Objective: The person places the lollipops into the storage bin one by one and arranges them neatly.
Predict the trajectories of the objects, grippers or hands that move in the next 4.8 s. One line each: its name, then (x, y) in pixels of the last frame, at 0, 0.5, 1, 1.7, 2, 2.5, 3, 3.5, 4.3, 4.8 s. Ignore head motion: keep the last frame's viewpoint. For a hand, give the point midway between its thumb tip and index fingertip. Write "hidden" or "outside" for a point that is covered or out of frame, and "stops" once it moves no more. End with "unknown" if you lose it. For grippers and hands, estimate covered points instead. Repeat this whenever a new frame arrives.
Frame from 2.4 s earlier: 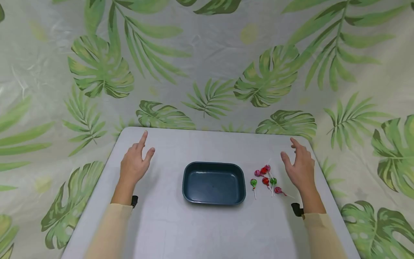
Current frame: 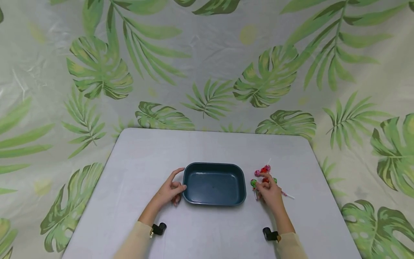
green lollipop: (254, 185) (254, 185) (254, 184) (254, 183) (253, 178) (233, 173) (220, 174) (209, 177) (196, 178) (194, 181)
right hand: (259, 177) (256, 179) (254, 181) (256, 179) (254, 173) (235, 169) (222, 170) (210, 173) (198, 175) (196, 178)

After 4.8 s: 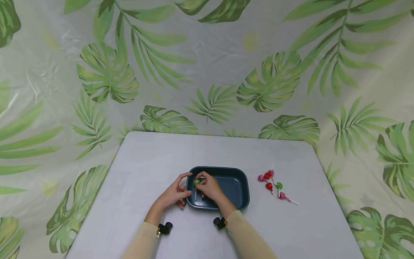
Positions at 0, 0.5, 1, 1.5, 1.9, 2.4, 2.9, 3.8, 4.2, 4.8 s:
right hand: (199, 182) (199, 182) (199, 182) (199, 179) (201, 176) (214, 172) (233, 170) (268, 178) (275, 182) (274, 185)

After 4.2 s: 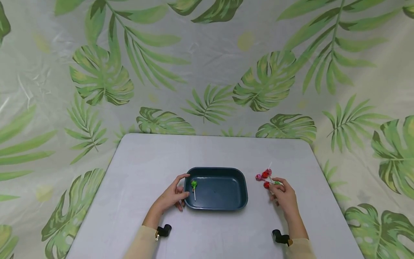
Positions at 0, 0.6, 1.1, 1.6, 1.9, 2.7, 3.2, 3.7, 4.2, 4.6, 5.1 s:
red lollipop: (267, 186) (267, 186) (263, 189) (262, 189) (262, 188) (259, 180) (245, 179) (227, 177) (213, 178) (205, 177) (201, 181)
right hand: (273, 181) (272, 184) (268, 186) (264, 186) (264, 187) (260, 179) (246, 176) (228, 175) (214, 176) (206, 175) (203, 178)

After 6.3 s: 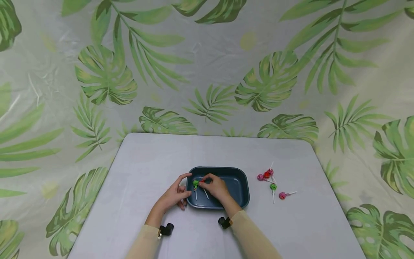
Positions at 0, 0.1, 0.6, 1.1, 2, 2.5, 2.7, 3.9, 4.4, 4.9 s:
green lollipop: (273, 189) (273, 189) (273, 189) (273, 189) (273, 189) (273, 189) (275, 186) (273, 187) (266, 182) (251, 178)
right hand: (204, 181) (204, 180) (208, 174) (231, 168) (266, 178) (274, 182) (275, 183) (273, 184) (266, 179) (251, 176)

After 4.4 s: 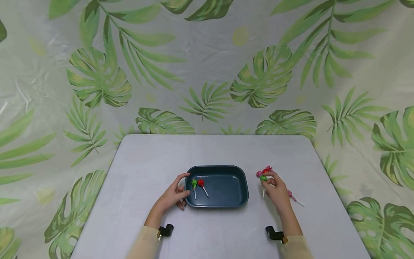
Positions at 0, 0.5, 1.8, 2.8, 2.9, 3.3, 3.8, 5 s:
green lollipop: (263, 180) (247, 176) (214, 177) (207, 183) stops
right hand: (264, 176) (248, 173) (216, 175) (208, 181) (208, 182) (207, 183) (207, 184) (241, 168)

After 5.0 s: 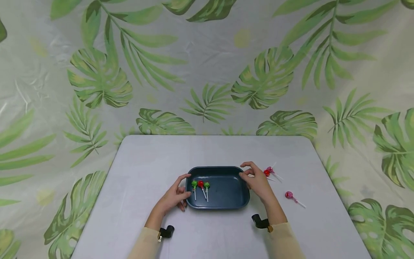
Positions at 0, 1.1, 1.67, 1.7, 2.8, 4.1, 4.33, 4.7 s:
pink lollipop: (290, 196) (290, 196) (290, 196) (290, 196) (279, 194) (241, 178) (237, 179) (227, 179)
right hand: (242, 169) (290, 181) (296, 190) (296, 191) (278, 191) (241, 175) (237, 175) (227, 176)

